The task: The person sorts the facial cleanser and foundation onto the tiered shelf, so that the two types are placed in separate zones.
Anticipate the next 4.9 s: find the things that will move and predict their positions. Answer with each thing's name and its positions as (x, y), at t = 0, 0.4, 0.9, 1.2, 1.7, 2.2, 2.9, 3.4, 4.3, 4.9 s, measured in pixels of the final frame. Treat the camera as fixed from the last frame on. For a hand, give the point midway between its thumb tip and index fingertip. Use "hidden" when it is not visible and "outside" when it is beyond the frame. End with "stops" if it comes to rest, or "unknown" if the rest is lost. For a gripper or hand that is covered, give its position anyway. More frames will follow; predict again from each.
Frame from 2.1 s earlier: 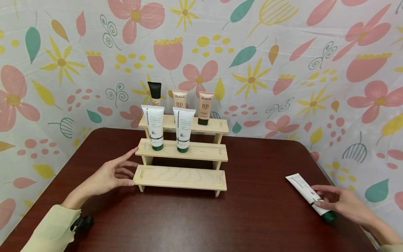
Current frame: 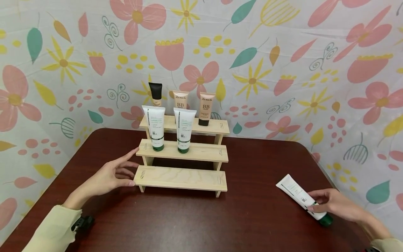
white facial cleanser tube with green cap: (304, 200) (297, 198) (283, 190) (275, 185) (262, 176) (253, 168) (246, 156) (231, 140) (213, 132) (211, 131)
right hand: (314, 201) (306, 199) (293, 191) (284, 187) (270, 181) (260, 172) (250, 160) (235, 145) (216, 136) (214, 136)

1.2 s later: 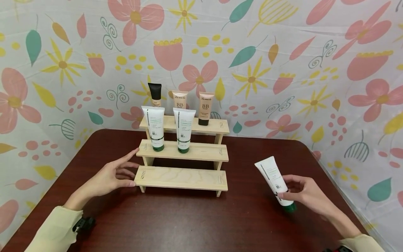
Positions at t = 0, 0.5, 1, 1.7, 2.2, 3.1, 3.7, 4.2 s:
white facial cleanser tube with green cap: (276, 183) (262, 175) (253, 167) (246, 155) (231, 140) (212, 131) (210, 131) hidden
right hand: (284, 186) (271, 180) (260, 171) (250, 159) (235, 145) (216, 136) (214, 136) unknown

